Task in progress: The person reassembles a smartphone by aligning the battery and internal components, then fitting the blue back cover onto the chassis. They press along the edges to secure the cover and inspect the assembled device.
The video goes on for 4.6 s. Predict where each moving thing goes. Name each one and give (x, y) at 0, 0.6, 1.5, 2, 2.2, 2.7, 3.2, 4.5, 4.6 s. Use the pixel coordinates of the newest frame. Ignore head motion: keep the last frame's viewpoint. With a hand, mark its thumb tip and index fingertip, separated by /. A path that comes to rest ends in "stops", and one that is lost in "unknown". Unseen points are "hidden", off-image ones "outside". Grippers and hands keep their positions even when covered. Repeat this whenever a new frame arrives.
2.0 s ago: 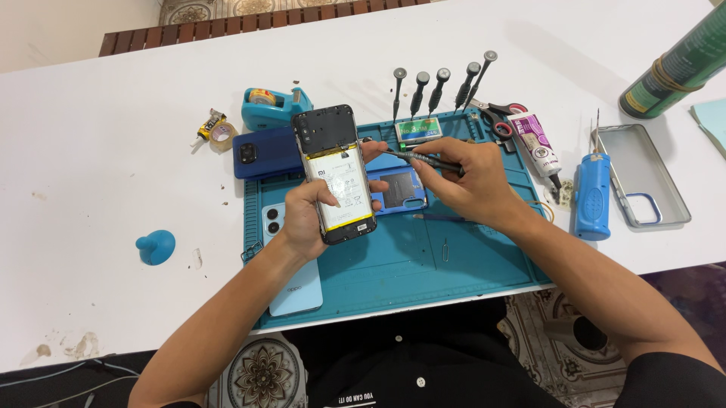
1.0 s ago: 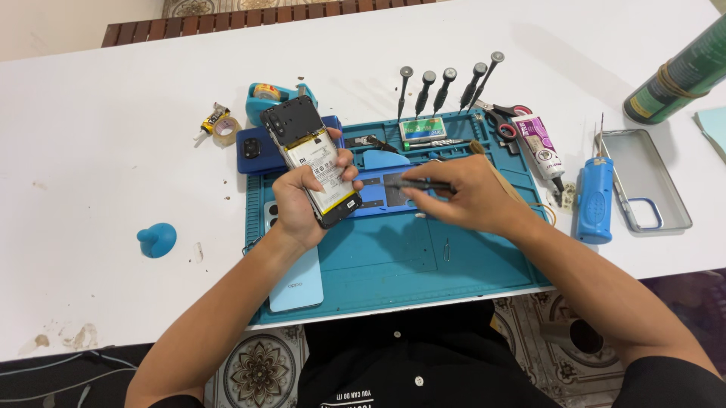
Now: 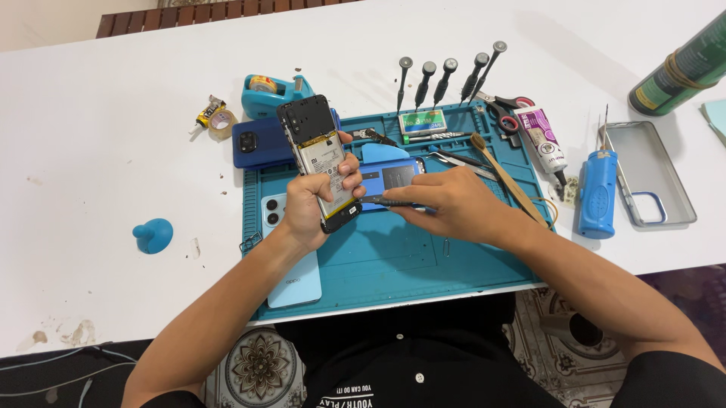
dark precision screwdriver: (397, 203) (396, 203) (394, 199) (395, 201) (396, 200) (396, 202) (400, 199) (434, 144) (436, 152)
left hand: (327, 194)/(348, 140) (332, 198)/(352, 142) (322, 189)/(346, 137) (329, 192)/(352, 142) (328, 190)/(353, 142) (331, 190)/(354, 142) (338, 194)/(362, 146) (332, 184)/(355, 149) (334, 185)/(356, 151)
right hand: (398, 216)/(387, 199) (395, 223)/(394, 193) (392, 214)/(402, 190) (395, 214)/(396, 184) (395, 215)/(396, 185) (390, 218)/(401, 196) (395, 211)/(400, 191) (431, 151)/(425, 143) (427, 155)/(420, 146)

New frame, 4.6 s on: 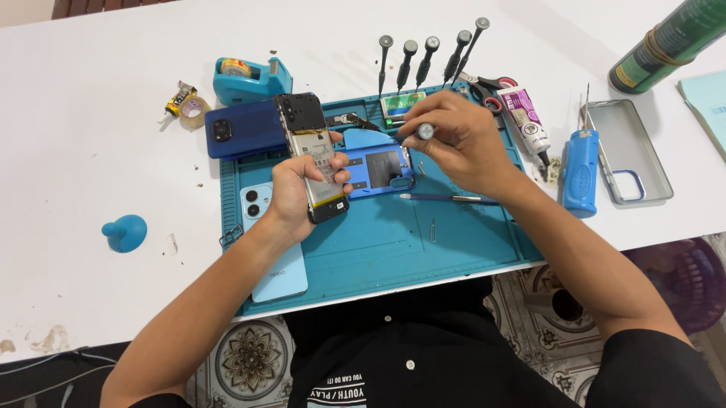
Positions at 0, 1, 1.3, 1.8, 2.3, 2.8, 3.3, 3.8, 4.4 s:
dark precision screwdriver: (420, 136) (395, 152) (411, 132) (389, 170) (378, 182) (379, 183) (381, 181) (391, 164) (417, 124)
left hand: (317, 173)/(338, 137) (324, 177)/(348, 140) (307, 169)/(352, 117) (304, 175)/(352, 116) (310, 178)/(357, 122) (312, 176)/(359, 123) (312, 178)/(357, 124) (314, 177)/(361, 127) (309, 172)/(359, 131)
right hand: (411, 140)/(404, 130) (399, 137)/(392, 138) (437, 110)/(416, 100) (409, 154)/(386, 149) (399, 170)/(376, 168) (398, 174)/(377, 171) (400, 171)/(377, 167) (410, 149)/(392, 146) (440, 110)/(432, 108)

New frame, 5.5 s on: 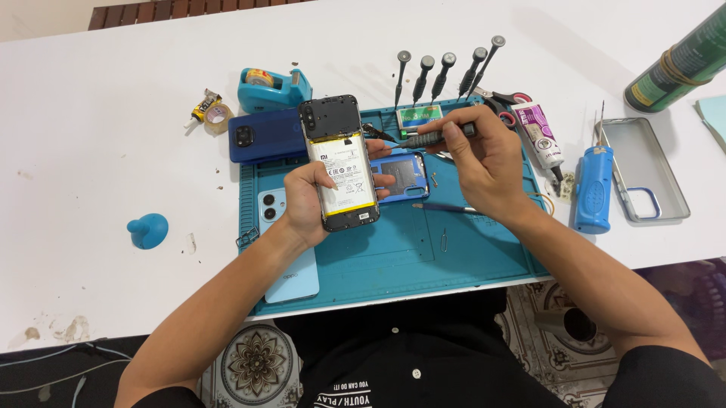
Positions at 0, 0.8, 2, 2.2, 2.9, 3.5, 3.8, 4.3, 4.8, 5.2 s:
opened smartphone chassis with white battery: (339, 162) (340, 163) (336, 163) (338, 163) (338, 169) (337, 169) (335, 168) (338, 169) (326, 164) (316, 154)
dark precision screwdriver: (429, 138) (426, 138) (430, 138) (420, 168) (390, 206) (389, 209) (390, 216) (391, 216) (391, 213) (394, 197)
left hand: (330, 177)/(378, 143) (328, 177)/(378, 141) (329, 178)/(370, 137) (331, 178)/(371, 137) (327, 187)/(363, 152) (327, 187)/(363, 151) (327, 186)/(361, 152) (331, 191)/(364, 156) (331, 197)/(353, 148) (352, 198)/(330, 132)
right hand: (447, 128)/(440, 126) (443, 130)/(433, 126) (447, 129)/(440, 123) (433, 160)/(435, 139) (400, 208)/(409, 195) (395, 214)/(405, 202) (383, 236)/(382, 214) (383, 241)/(385, 207) (379, 227)/(391, 212) (394, 213)/(390, 190)

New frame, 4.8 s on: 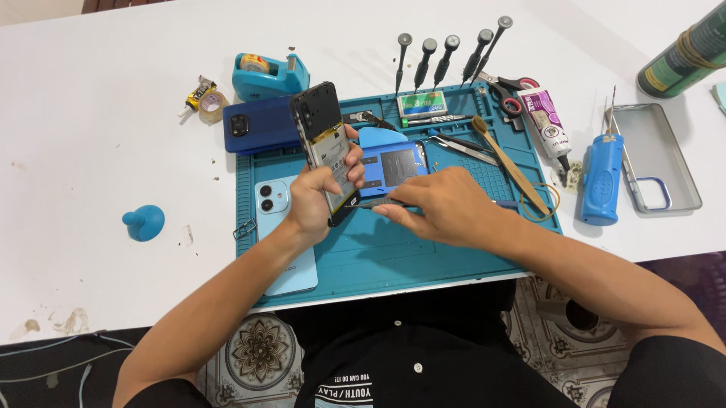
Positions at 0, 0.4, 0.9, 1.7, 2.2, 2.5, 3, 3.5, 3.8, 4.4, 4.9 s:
opened smartphone chassis with white battery: (326, 153) (315, 142) (317, 144) (304, 140) (311, 143) stops
dark precision screwdriver: (391, 203) (395, 187) (396, 186) (395, 186) (398, 193) stops
left hand: (331, 187)/(353, 136) (352, 188)/(329, 119) (351, 186)/(331, 114) (326, 164)/(328, 120) (332, 170)/(335, 127) stops
right hand: (379, 217)/(391, 203) (395, 203)/(391, 180) (395, 209)/(387, 179) (397, 202)/(386, 174) (402, 201)/(390, 191) stops

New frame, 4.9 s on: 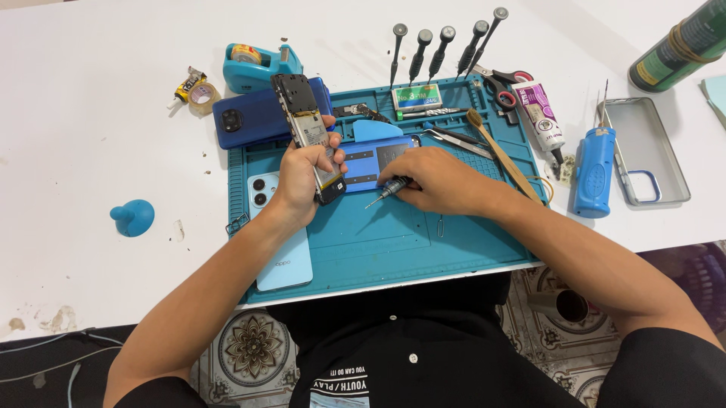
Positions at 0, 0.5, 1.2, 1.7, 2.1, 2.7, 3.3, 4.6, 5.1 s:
opened smartphone chassis with white battery: (309, 138) (308, 138) (310, 138) (311, 139) (312, 138) (288, 118) (307, 134) (331, 130) (344, 144)
dark precision screwdriver: (395, 186) (396, 182) (400, 186) (397, 184) (398, 183) (422, 169) (413, 162) (434, 127) (416, 142)
blue phone back cover: (369, 164) (369, 164) (369, 164) (369, 164) (370, 168) (365, 152) (354, 149) (391, 134) (385, 149)
left hand: (329, 166)/(332, 122) (327, 166)/(332, 123) (330, 166)/(333, 123) (329, 166)/(333, 122) (326, 164)/(339, 121) (296, 143)/(315, 116) (331, 155)/(338, 127) (325, 116)/(323, 108) (343, 131)/(335, 124)
right hand: (397, 196)/(384, 185) (399, 194)/(383, 176) (401, 195)/(385, 186) (400, 195)/(386, 186) (404, 192)/(391, 185) (426, 155)/(405, 158) (398, 164)/(388, 142) (407, 129)/(415, 154) (393, 141)/(396, 160)

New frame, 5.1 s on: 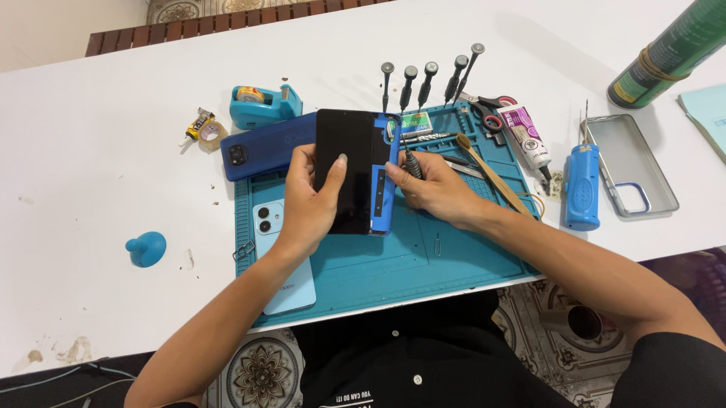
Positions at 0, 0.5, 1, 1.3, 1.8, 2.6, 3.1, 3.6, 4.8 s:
opened smartphone chassis with white battery: (344, 171) (357, 179) (366, 188) (374, 195) (345, 164) (375, 150) (349, 175) (371, 162) (377, 240)
dark precision screwdriver: (413, 165) (409, 171) (404, 172) (404, 168) (416, 155) (442, 120) (402, 182) (410, 156) (400, 225)
blue phone back cover: (383, 173) (388, 166) (386, 157) (378, 162) (353, 138) (371, 131) (344, 185) (332, 191) (302, 184)
left hand: (343, 159)/(335, 152) (359, 169)/(337, 160) (357, 164)/(347, 155) (326, 148)/(353, 154) (282, 140)/(309, 135) (356, 168)/(315, 121) (316, 140)/(324, 139) (302, 134)/(328, 137) (247, 131)/(296, 111)
right hand: (391, 166)/(395, 183) (388, 176)/(395, 190) (383, 180)/(382, 191) (388, 177)/(383, 189) (400, 158)/(406, 175) (428, 121)/(422, 145) (384, 195)/(377, 183) (397, 165)/(389, 176) (390, 256)/(402, 249)

